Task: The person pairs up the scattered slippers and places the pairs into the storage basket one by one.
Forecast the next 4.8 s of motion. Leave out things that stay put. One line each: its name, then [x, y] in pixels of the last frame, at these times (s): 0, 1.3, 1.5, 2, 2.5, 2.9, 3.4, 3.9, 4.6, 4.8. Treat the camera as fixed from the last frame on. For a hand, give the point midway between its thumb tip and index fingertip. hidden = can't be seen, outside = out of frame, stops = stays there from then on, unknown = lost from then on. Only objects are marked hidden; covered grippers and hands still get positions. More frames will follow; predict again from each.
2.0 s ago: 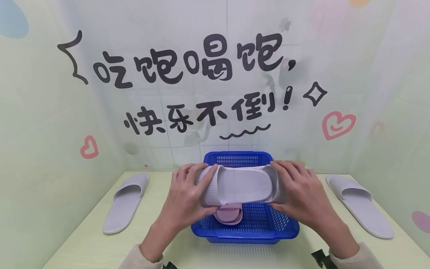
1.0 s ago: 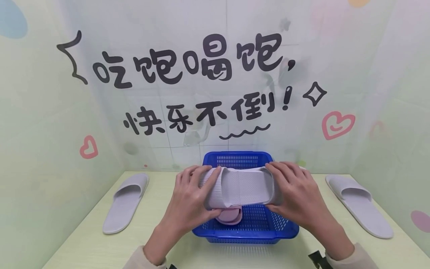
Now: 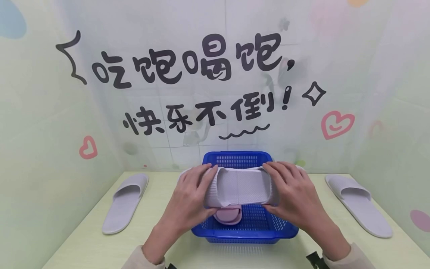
left hand: [213, 189] [217, 191] [217, 192] [219, 193] [220, 194] [221, 193] [219, 193] [220, 195] [224, 194] [225, 195]
right hand: [258, 187] [255, 189] [255, 189] [253, 190] [252, 192] [250, 197] [253, 199] [250, 202] stops

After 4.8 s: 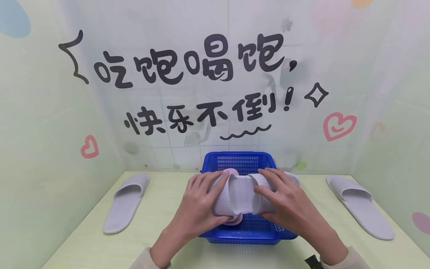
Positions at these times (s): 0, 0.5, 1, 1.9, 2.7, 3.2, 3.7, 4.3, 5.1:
left hand: [226, 196] [227, 198] [228, 200] [230, 200] [229, 201] [231, 203] stops
right hand: [250, 204] [248, 206] [247, 208] [245, 208] stops

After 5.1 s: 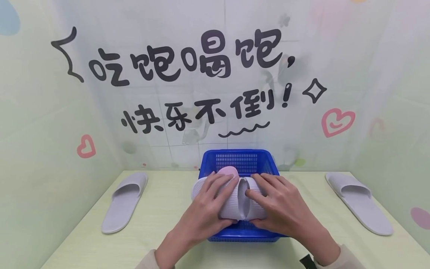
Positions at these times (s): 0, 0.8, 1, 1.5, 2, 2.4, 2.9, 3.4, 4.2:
nested pair of gray slippers: [241, 198] [243, 192] [244, 185] [259, 173] [262, 164] [259, 172] [257, 188] [255, 193] [256, 195]
left hand: [232, 201] [229, 195] [225, 190] [207, 182] [208, 191] [207, 191] [206, 192] stops
right hand: [242, 207] [245, 203] [246, 197] [261, 184] [260, 173] [249, 172] [242, 181] [245, 191] [247, 190]

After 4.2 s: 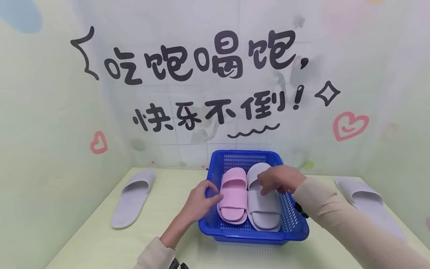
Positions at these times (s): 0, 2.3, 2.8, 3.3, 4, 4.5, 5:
gray slipper: [133, 197] [151, 207] [152, 207] [154, 196] [181, 174] [200, 167] [211, 169]
gray slipper: [368, 205] [348, 220] [349, 219] [352, 202] [331, 173] [311, 174] [298, 176]
left hand: [213, 194] [143, 197] [141, 200] [146, 194] [168, 175] [186, 169] [197, 169]
right hand: [256, 191] [349, 211] [350, 214] [351, 199] [331, 174] [311, 172] [300, 174]

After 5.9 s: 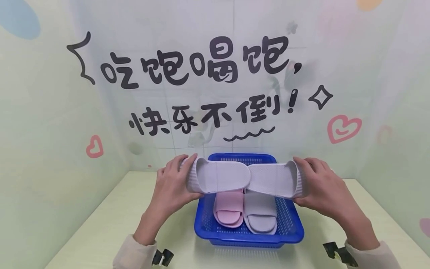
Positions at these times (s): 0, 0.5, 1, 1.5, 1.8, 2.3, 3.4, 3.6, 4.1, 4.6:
gray slipper: [208, 176] [208, 177] [210, 178] [211, 179] [212, 178] [213, 179] stops
right hand: [288, 179] [288, 180] [287, 181] [286, 181] [285, 182] [284, 182] [283, 189] stops

